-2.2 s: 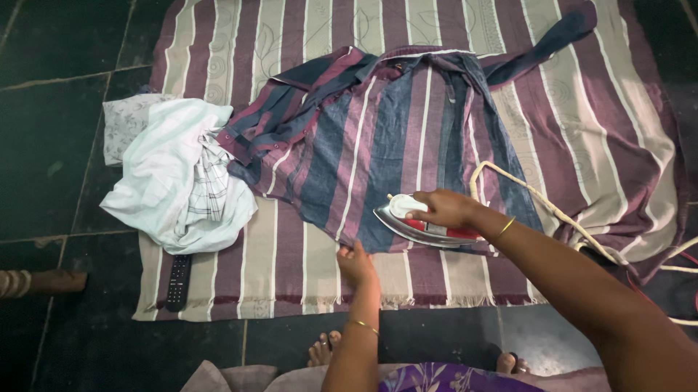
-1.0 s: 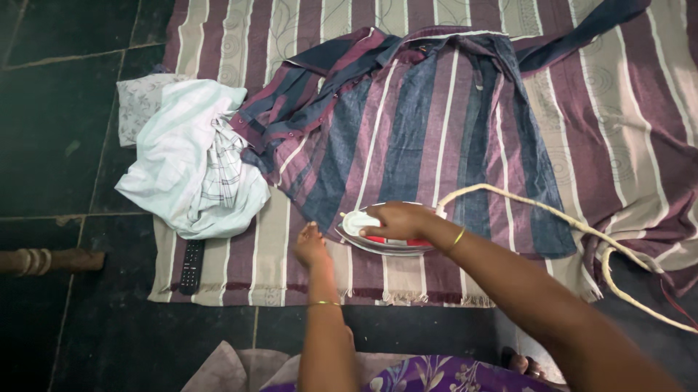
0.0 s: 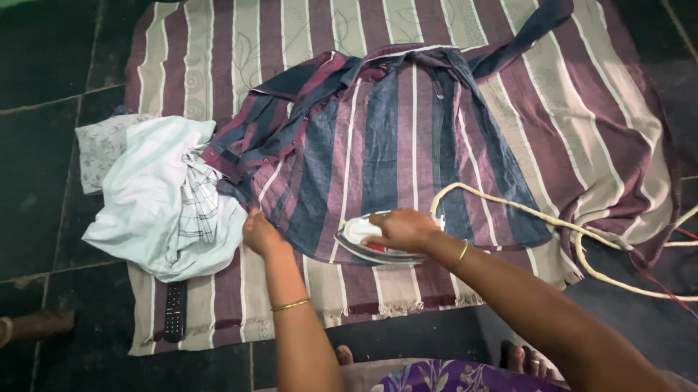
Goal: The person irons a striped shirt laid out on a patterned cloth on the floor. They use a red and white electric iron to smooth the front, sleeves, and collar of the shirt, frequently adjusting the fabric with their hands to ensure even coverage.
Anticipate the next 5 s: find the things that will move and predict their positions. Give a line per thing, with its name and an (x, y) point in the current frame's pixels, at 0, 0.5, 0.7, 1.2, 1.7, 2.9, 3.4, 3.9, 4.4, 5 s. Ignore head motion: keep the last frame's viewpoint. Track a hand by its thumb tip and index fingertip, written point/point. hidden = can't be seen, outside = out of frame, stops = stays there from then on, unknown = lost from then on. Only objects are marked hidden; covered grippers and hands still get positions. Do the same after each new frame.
red and white electric iron: (384, 240) (383, 183) (385, 164) (389, 128) (392, 177) (406, 101) (404, 84) (409, 137) (420, 170) (416, 118)
left hand: (258, 211)/(260, 211) (331, 190)/(319, 180) (343, 183)/(331, 171) (347, 180)/(329, 165) (342, 178)/(326, 165) stops
right hand: (363, 244)/(369, 222) (361, 165)/(378, 159) (365, 144)/(384, 141) (372, 97)/(392, 100) (377, 155)/(394, 153) (395, 66)/(413, 76) (395, 46)/(415, 55) (401, 102)/(420, 113) (417, 134)/(432, 149) (412, 77)/(430, 93)

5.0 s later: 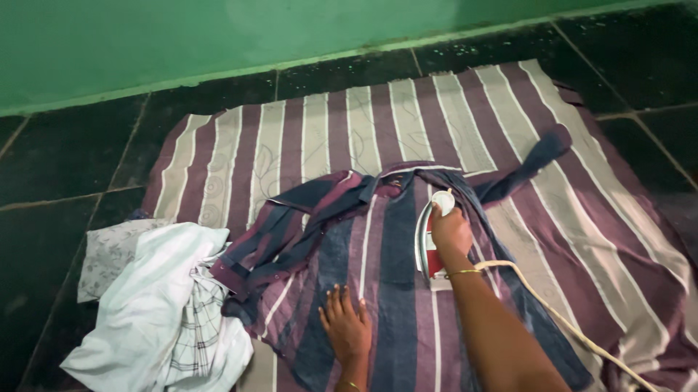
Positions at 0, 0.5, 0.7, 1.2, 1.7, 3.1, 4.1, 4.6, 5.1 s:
red and white electric iron: (438, 242) (425, 236) (431, 262) (436, 327) (427, 311) (412, 302) (409, 290) (405, 364) (437, 356)
left hand: (361, 300)/(343, 287) (357, 296)/(338, 285) (362, 299)/(342, 284) (367, 314)/(350, 292) (377, 333)/(360, 311) (344, 317)/(332, 302) (342, 315)/(333, 302) (337, 313)/(329, 302) (342, 320)/(335, 307)
right hand: (434, 204)/(450, 217) (419, 200)/(439, 209) (424, 227)/(443, 234) (428, 288)/(445, 292) (413, 277)/(429, 277) (400, 277)/(417, 264) (396, 262)/(416, 259) (388, 341)/(406, 334) (428, 325)/(448, 325)

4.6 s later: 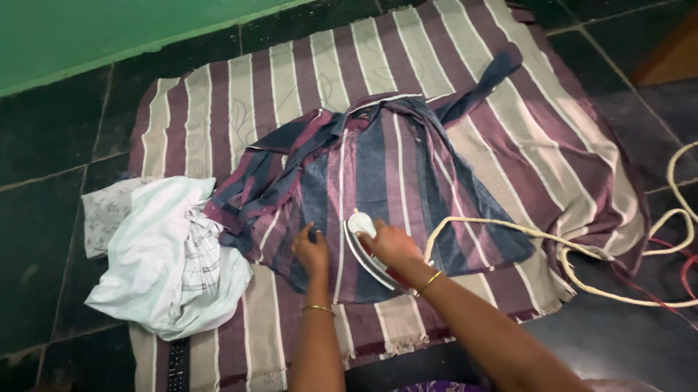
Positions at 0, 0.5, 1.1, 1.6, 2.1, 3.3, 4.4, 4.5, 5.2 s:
red and white electric iron: (376, 253) (402, 241) (411, 205) (409, 161) (396, 132) (397, 203) (378, 249) (370, 254) (321, 261)
left hand: (320, 231)/(312, 223) (324, 235)/(317, 225) (368, 223)/(355, 206) (368, 223)/(356, 207) (367, 220)/(356, 204) (367, 231)/(355, 212) (292, 247)/(267, 241) (288, 250)/(267, 242) (241, 248)/(236, 242)
right hand: (359, 235)/(377, 231) (392, 215)/(411, 218) (405, 173)/(422, 184) (400, 130)/(418, 140) (384, 102)/(402, 109) (382, 176)/(400, 176) (359, 242)/(366, 231) (351, 248)/(357, 233) (294, 252)/(308, 243)

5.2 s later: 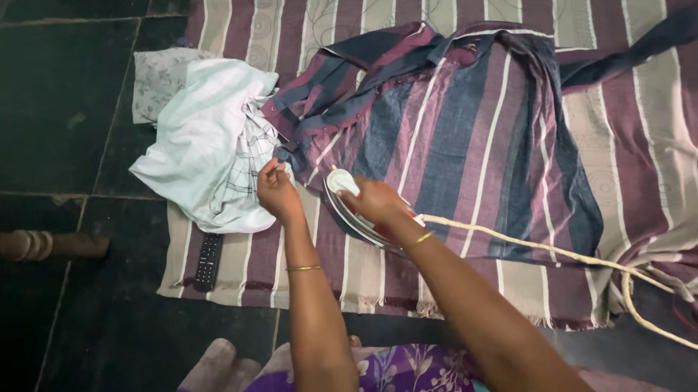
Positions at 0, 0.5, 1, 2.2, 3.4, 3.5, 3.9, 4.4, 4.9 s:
red and white electric iron: (364, 211) (388, 233) (443, 249) (489, 176) (472, 129) (472, 127) (475, 113) (483, 89) (486, 132)
navy and purple striped shirt: (449, 144) (449, 142) (454, 141) (443, 152) (442, 161) (444, 163) (453, 161) (460, 151) (449, 176)
left hand: (282, 168)/(277, 160) (301, 155)/(294, 145) (306, 161)/(297, 152) (358, 178)/(352, 168) (427, 26)/(427, 24) (423, 14)/(422, 20) outside/(411, 0) (460, 24)/(461, 8) (522, 33)/(520, 33)
right hand: (339, 194)/(355, 187) (366, 227)/(377, 213) (425, 249)/(430, 230) (484, 140)/(505, 145) (473, 97)/(491, 112) (474, 96)/(491, 110) (475, 82)/(494, 96) (482, 57)/(509, 68) (488, 101)/(509, 118)

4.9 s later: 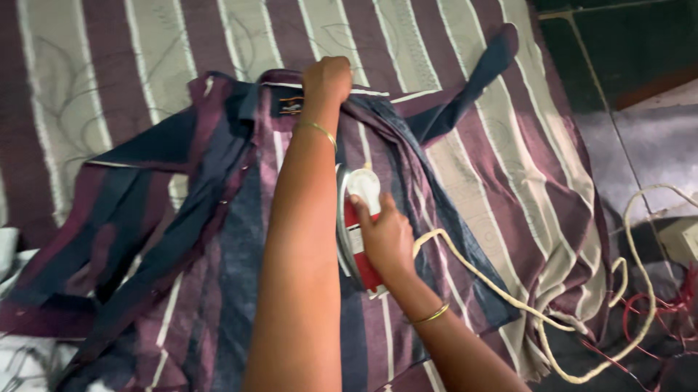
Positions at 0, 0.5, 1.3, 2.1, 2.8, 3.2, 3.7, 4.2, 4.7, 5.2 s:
red and white electric iron: (364, 231) (365, 217) (341, 165) (303, 210) (284, 170) (295, 211) (281, 175) (276, 177) (271, 165) (269, 168)
left hand: (347, 75)/(344, 73) (354, 87)/(351, 73) (154, 140)/(114, 116) (185, 139)/(173, 130) (215, 184)/(152, 144) (165, 148)/(155, 150) (177, 146)/(127, 152) (200, 104)/(185, 81) (187, 85)/(180, 80) (177, 215)/(122, 189)
right hand: (355, 198)/(379, 201) (357, 184)/(381, 192) (329, 124)/(347, 130) (284, 177)/(312, 180) (258, 133)/(281, 124) (268, 179)/(295, 164) (251, 136)/(284, 128) (248, 140)/(280, 137) (242, 126)/(273, 120) (236, 127)/(262, 124)

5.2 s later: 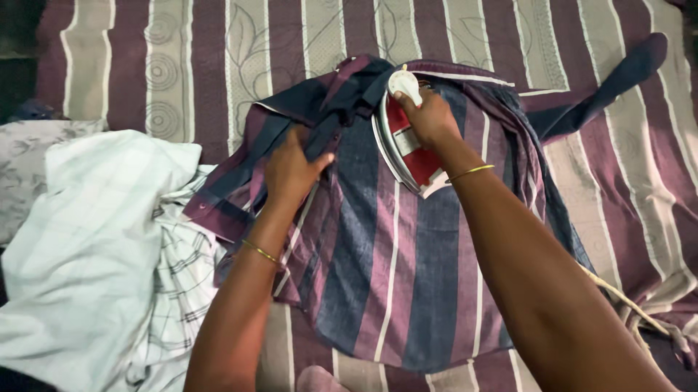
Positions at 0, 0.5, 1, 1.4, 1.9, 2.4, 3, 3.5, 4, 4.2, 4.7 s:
red and white electric iron: (409, 135) (401, 206) (393, 250) (385, 239) (386, 237) (385, 196) (380, 163) (381, 195) (373, 219) (375, 182) (359, 227)
navy and purple striped shirt: (434, 207) (432, 230) (440, 244) (445, 248) (438, 227) (437, 224) (431, 234) (438, 252) (435, 241) (438, 228) (433, 256)
left hand: (332, 156)/(299, 127) (294, 270)/(265, 235) (266, 299)/(253, 249) (287, 230)/(288, 198) (346, 111)/(308, 85) (327, 94)/(319, 95) (328, 189)/(313, 151) (312, 336)/(318, 331) (284, 352)/(282, 354) (288, 340)/(285, 342) (277, 287)/(288, 279)
right hand: (398, 93)/(411, 98) (387, 170)/(403, 166) (382, 213)/(399, 210) (373, 200)/(393, 199) (378, 202)/(397, 205) (378, 160)/(395, 176) (367, 124)/(384, 130) (367, 160)/(387, 154) (360, 180)/(382, 182) (363, 140)/(383, 142) (343, 186)/(365, 192)

